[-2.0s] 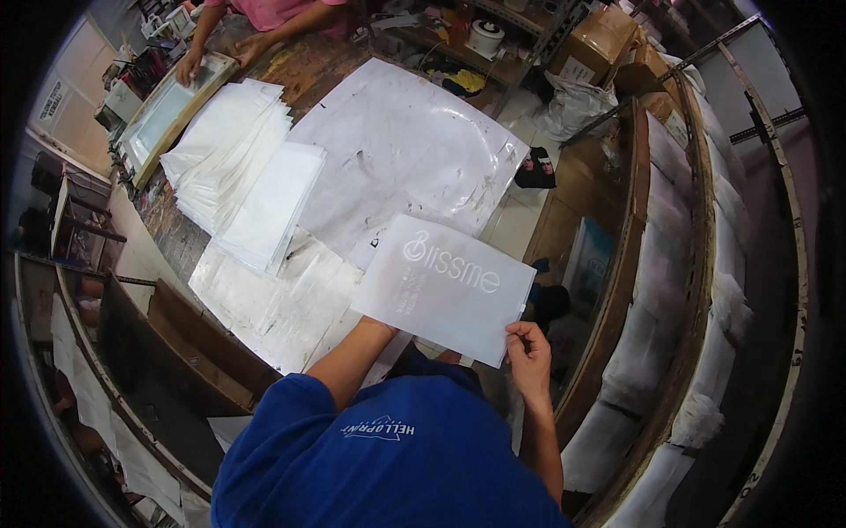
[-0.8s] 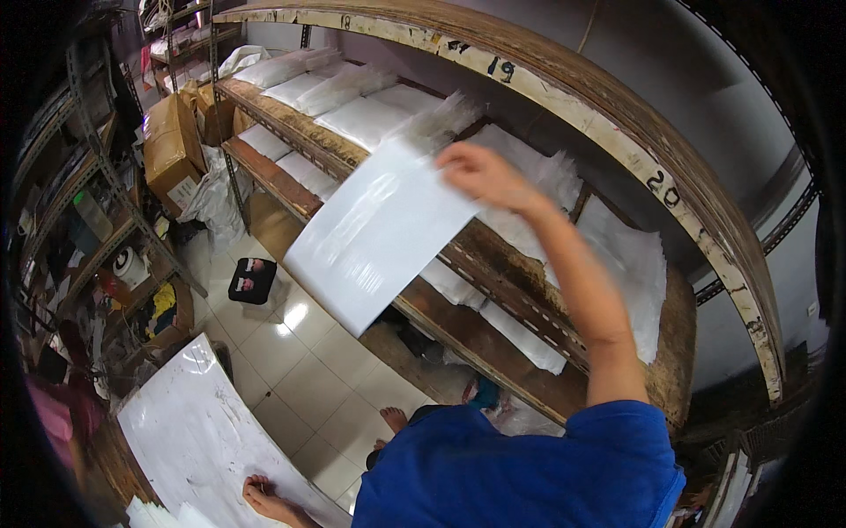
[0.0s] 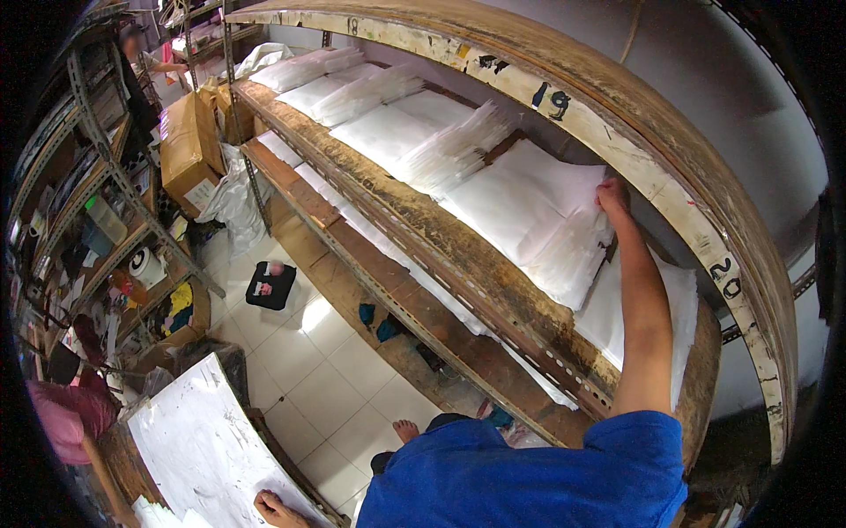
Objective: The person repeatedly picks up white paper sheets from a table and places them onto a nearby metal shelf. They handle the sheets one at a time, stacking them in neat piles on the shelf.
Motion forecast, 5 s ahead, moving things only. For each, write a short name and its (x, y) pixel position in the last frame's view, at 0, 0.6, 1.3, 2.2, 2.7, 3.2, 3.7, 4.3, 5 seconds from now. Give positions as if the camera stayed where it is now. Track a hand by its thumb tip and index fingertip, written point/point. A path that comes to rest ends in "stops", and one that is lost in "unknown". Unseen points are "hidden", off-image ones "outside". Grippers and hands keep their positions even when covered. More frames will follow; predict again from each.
translucent white sheet with printed logo: (529, 201) (518, 220) (518, 220) (518, 220) (518, 220) (518, 220) hidden hidden hidden
translucent white sheet with printed logo: hidden hidden (197, 521) (223, 456) (278, 429) (288, 402) (427, 184) (536, 205) hidden
left hand: (267, 498)/(271, 493) (272, 494)/(271, 491) (197, 512)/(187, 513) (251, 483)/(244, 478) (249, 444)/(251, 427) (227, 446)/(232, 423) (219, 469)/(224, 447) (222, 465)/(227, 446) (210, 496)/(212, 489)
right hand: (597, 189)/(600, 188) (609, 177)/(610, 174) (276, 281)/(265, 271) (240, 468)/(235, 462) (276, 401)/(265, 387) (289, 366)/(282, 351) (503, 167)/(502, 152) (583, 219)/(589, 214) (470, 171)/(471, 161)

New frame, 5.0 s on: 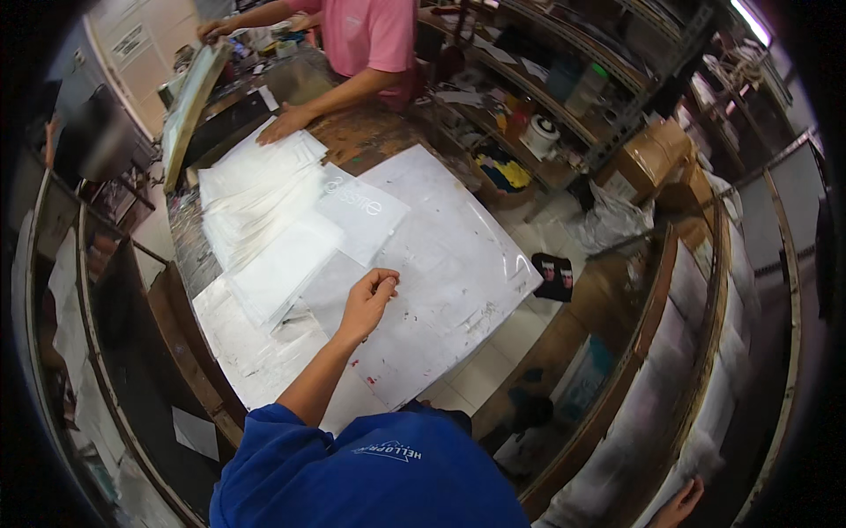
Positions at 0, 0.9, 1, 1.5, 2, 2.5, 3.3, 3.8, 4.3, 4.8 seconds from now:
translucent white sheet with printed logo: (357, 214) (438, 307) (440, 314) (674, 374) (729, 408) (710, 420) hidden hidden hidden hidden
translucent white sheet with printed logo: hidden hidden hidden hidden hidden hidden (253, 109) (253, 109) (338, 193) (368, 211)
left hand: (392, 280)/(397, 279) (467, 355)/(459, 356) (470, 360)/(463, 359) (471, 299)/(464, 303) (470, 295)/(459, 295) (477, 295)/(464, 293) (470, 294)/(468, 295) (417, 288)/(416, 287) (372, 231)/(367, 221) (387, 252)/(384, 252)
right hand: (697, 484)/(700, 479) (478, 339)/(481, 334) (482, 341)/(486, 334) (694, 367)/(697, 356) (727, 457)/(728, 459) (708, 471)/(710, 474) (731, 292)/(730, 285) (606, 270)/(602, 264) (590, 298)/(586, 292) (534, 315)/(529, 299)

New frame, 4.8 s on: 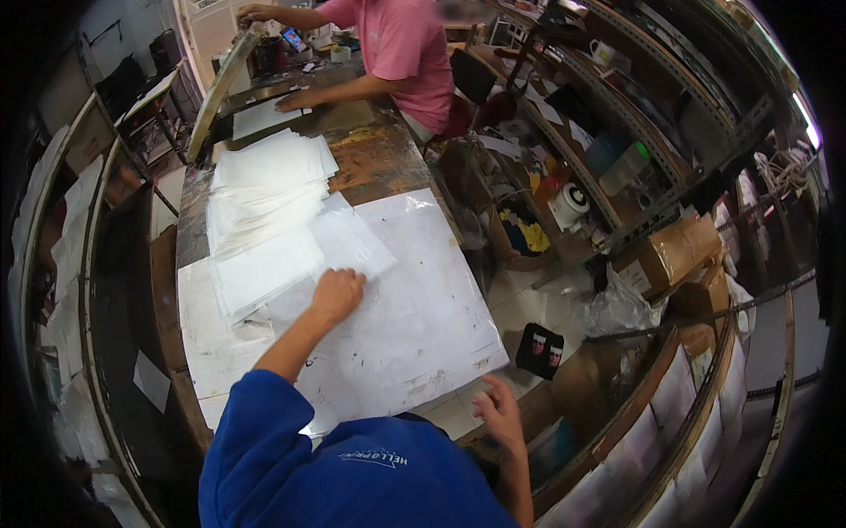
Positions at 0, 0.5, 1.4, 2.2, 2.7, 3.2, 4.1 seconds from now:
translucent white sheet with printed logo: (346, 246) (434, 321) (485, 379) outside outside outside outside
left hand: (358, 290)/(356, 288) (449, 412)/(446, 405) (433, 325)/(457, 331) (448, 330)/(455, 331) (450, 332)/(456, 333) (453, 340)/(460, 341) (315, 265)/(311, 250)
right hand: (480, 396)/(483, 379) (458, 363)/(453, 358) (527, 431)/(525, 425) outside outside (659, 482)/(661, 479) (537, 385)/(535, 383)

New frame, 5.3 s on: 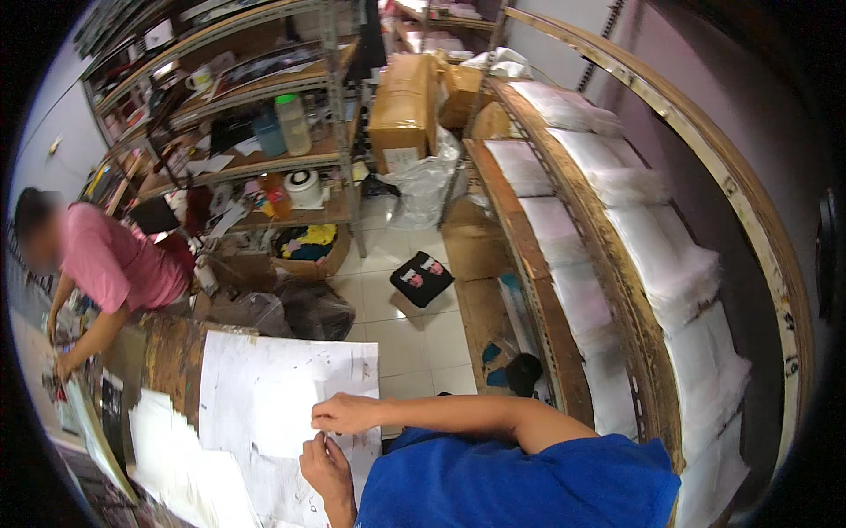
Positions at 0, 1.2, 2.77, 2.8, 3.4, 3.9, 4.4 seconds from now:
translucent white sheet with printed logo: (291, 413) (351, 304) (608, 174) (607, 174) (618, 85) stops
left hand: (328, 445)/(323, 436) (322, 343)/(334, 321) (405, 287)/(417, 284) (407, 283)/(419, 280) (608, 108)/(673, 160) (592, 118)/(654, 163) (612, 135)/(637, 168)
right hand: (317, 423)/(321, 424) (423, 271)/(413, 260) (679, 192)/(683, 192) (680, 193)/(683, 193) (536, 140)/(537, 130) (525, 153)/(531, 145) (522, 147)/(527, 141)

